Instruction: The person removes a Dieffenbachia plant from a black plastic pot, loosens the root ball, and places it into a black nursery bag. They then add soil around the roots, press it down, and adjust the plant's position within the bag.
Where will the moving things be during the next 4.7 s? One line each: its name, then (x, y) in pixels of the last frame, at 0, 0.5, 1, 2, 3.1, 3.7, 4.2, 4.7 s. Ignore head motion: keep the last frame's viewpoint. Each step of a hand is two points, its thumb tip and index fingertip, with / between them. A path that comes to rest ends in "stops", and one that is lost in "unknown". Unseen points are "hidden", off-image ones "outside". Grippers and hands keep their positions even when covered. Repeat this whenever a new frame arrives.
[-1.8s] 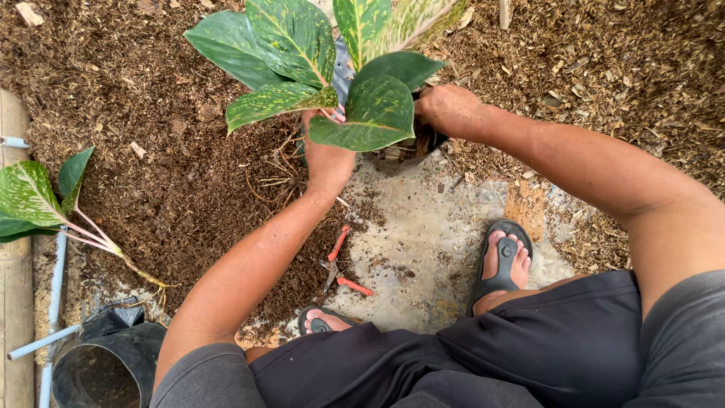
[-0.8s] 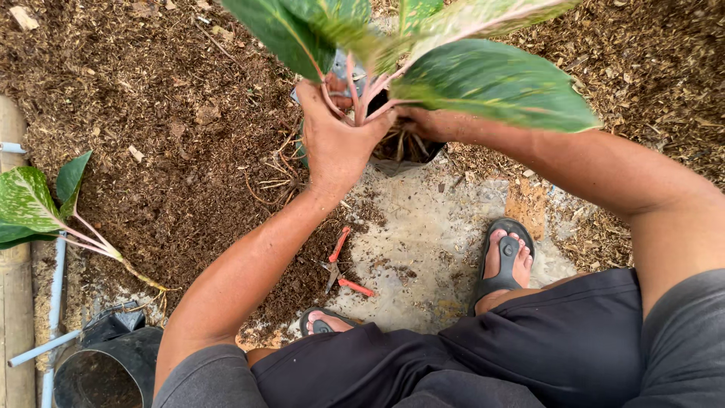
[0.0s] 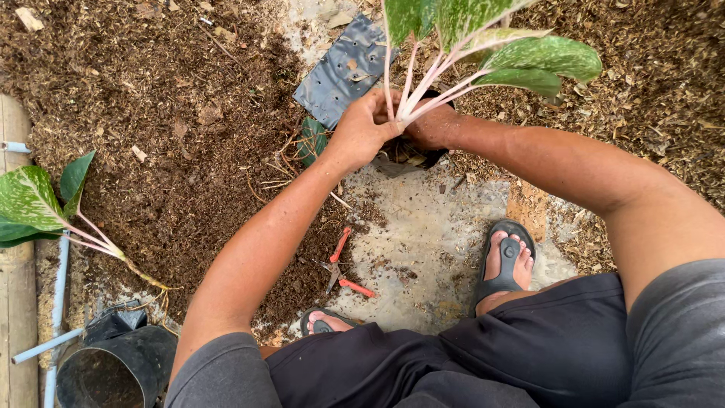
variegated Dieffenbachia plant: (442, 54) (397, 50) (413, 49) (381, 65) (382, 55) (382, 57) (378, 54) (377, 53)
left hand: (402, 126)/(401, 100) (381, 114)/(378, 88) (391, 121)/(384, 96) (399, 136)/(389, 117) stops
right hand: (396, 133)/(378, 116) (413, 130)/(399, 112) (400, 144)/(392, 120) (389, 135)/(378, 117) (400, 130)/(385, 114) (402, 135)/(387, 118) (411, 131)/(388, 118) (405, 128)/(387, 122)

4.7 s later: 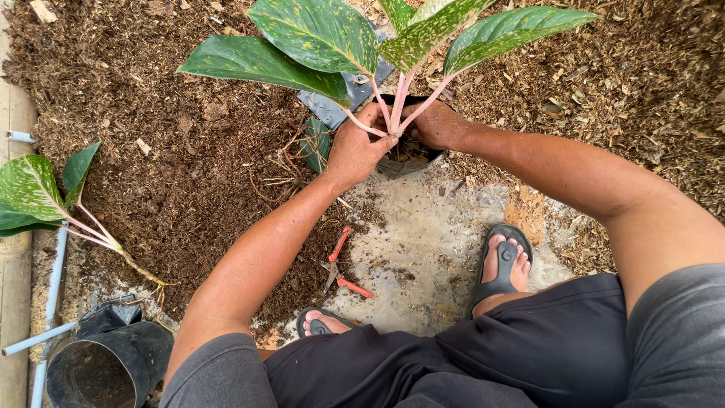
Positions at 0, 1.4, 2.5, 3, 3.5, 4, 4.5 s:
variegated Dieffenbachia plant: (383, 57) (295, 125) (358, 100) (360, 98) (354, 101) (348, 98) (342, 90)
black nursery bag: (410, 147) (407, 133) (422, 149) (422, 154) (417, 155) (412, 153) (403, 141)
left hand: (396, 138)/(392, 118) (349, 129)/(340, 104) (375, 104)/(367, 69) (378, 99)/(371, 61) (379, 110)/(371, 68) (372, 117)/(361, 73) (370, 111)/(345, 62)
right hand: (408, 132)/(390, 125) (413, 126)/(414, 112) (435, 126)/(429, 121) (414, 134)/(407, 119) (418, 131)/(406, 118) (420, 141)/(429, 133) (422, 137)/(428, 127)

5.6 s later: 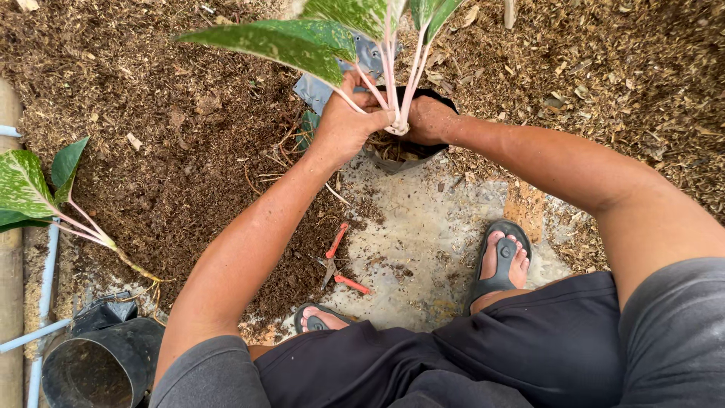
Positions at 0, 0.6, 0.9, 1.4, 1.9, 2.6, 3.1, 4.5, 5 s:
variegated Dieffenbachia plant: (368, 48) (360, 55) (362, 58) (368, 60) (367, 63) (366, 68) (359, 69) (347, 68) (350, 72)
left hand: (392, 113)/(374, 78) (376, 110)/(360, 83) (381, 116)/(364, 91) (384, 120)/(371, 93) (385, 122)/(372, 96) (387, 127)/(374, 105) (388, 128)/(371, 96) (389, 116)/(374, 97) (396, 126)/(379, 106)
right hand: (393, 136)/(389, 117) (396, 147)/(413, 132) (394, 149)/(399, 128) (396, 150)/(394, 129) (398, 149)/(393, 131) (403, 131)/(405, 124) (405, 141)/(401, 131) (535, 39)/outside (536, 131)/(549, 79)

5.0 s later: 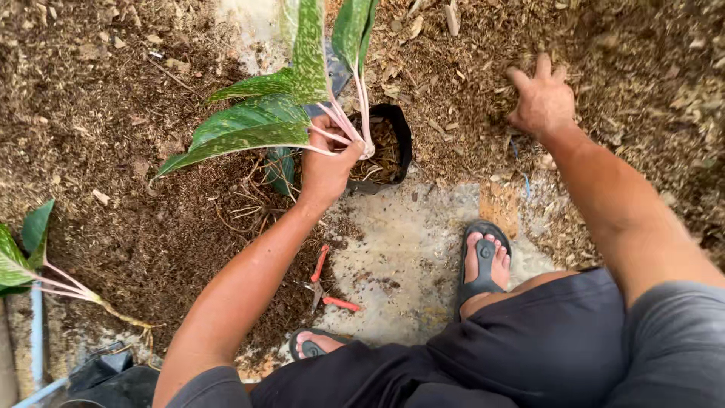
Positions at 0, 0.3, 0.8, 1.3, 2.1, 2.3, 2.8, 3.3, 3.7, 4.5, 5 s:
variegated Dieffenbachia plant: (308, 96) (304, 96) (291, 91) (299, 91) (326, 100) (337, 116) (393, 177) (352, 95) (339, 77) (353, 61) (333, 56)
black nursery bag: (379, 147) (379, 147) (379, 147) (379, 140) (395, 140) (395, 140) (397, 147) (398, 153) (392, 144) (391, 150) (391, 150)
left hand: (361, 143)/(342, 124) (356, 138)/(336, 117) (344, 136)/(326, 119) (355, 133)/(334, 112) (376, 145)/(358, 124) (377, 160)/(367, 142) (387, 187)/(383, 170) (375, 150)/(368, 133) (373, 130)/(358, 104) (384, 141)/(376, 112) (375, 132)/(365, 108)
right hand: (502, 124)/(508, 73) (499, 74)/(507, 41) (387, 145)/(383, 100) (413, 123)/(430, 130) (442, 123)/(428, 78) (449, 84)/(439, 62) (382, 124)/(362, 103) (399, 131)/(379, 118) (405, 102)/(398, 95) (464, 150)/(457, 106) (416, 111)/(414, 76)

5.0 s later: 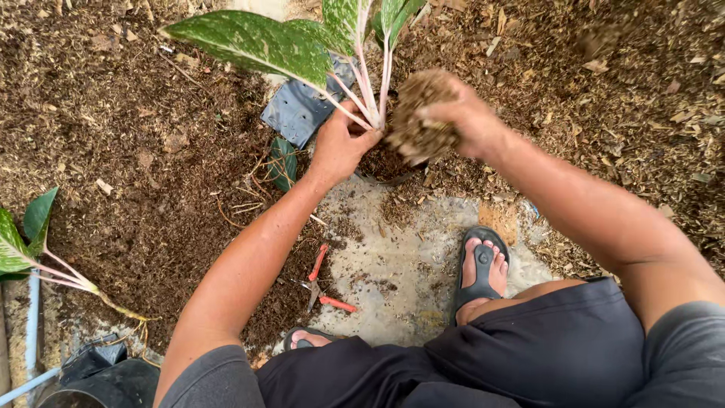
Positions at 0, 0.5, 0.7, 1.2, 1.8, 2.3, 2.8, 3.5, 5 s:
variegated Dieffenbachia plant: (340, 59) (340, 60) (344, 61) (340, 74) (340, 57) (331, 85) (328, 76) (352, 44) (301, 65)
black nursery bag: (391, 156) (391, 156) (391, 156) (399, 147) (391, 139) (391, 137) (391, 137) (391, 137) (379, 130)
left hand: (378, 135)/(369, 111) (384, 140)/(369, 109) (389, 149)/(373, 113) (386, 148)/(375, 123) (384, 136)/(372, 98) (381, 137)/(375, 113) (380, 131)/(375, 109) (390, 102)/(387, 88) (383, 174)/(382, 178)
right hand: (420, 115)/(419, 81) (404, 136)/(399, 126) (410, 128)/(402, 124) (410, 118)/(420, 122) (410, 142)/(411, 136) (408, 91)/(397, 62) (451, 165)/(428, 129) (419, 151)/(379, 143) (422, 164)/(423, 165)

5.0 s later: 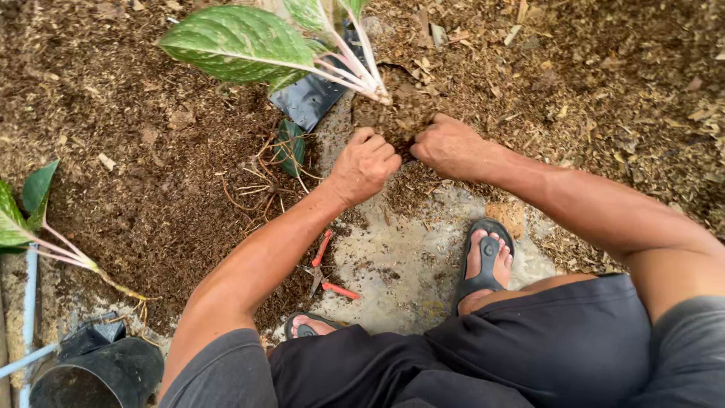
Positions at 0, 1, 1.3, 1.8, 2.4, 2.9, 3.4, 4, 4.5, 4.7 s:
variegated Dieffenbachia plant: (312, 51) (312, 51) (349, 35) (344, 70) (321, 64) (335, 83) (353, 96) (323, 67) (332, 38) (332, 38)
black nursery bag: (391, 116) (408, 118) (408, 118) (408, 118) (408, 118) (408, 118) (408, 118) (408, 118) (408, 118) (393, 109)
left hand: (392, 161)/(390, 166) (377, 120)/(374, 95) (383, 131)/(389, 116) (391, 134)/(387, 81) (385, 149)/(381, 96) (384, 140)/(372, 88) (396, 151)/(379, 108) (377, 127)/(373, 116) (341, 105)/(334, 105) (405, 162)/(392, 147)
right hand: (430, 153)/(432, 155) (418, 109)/(413, 93) (412, 122)/(403, 112) (411, 135)/(406, 129) (420, 120)/(410, 90) (453, 134)/(448, 112) (389, 92)/(384, 76) (407, 120)/(405, 111) (423, 114)/(419, 98) (425, 129)/(405, 122)

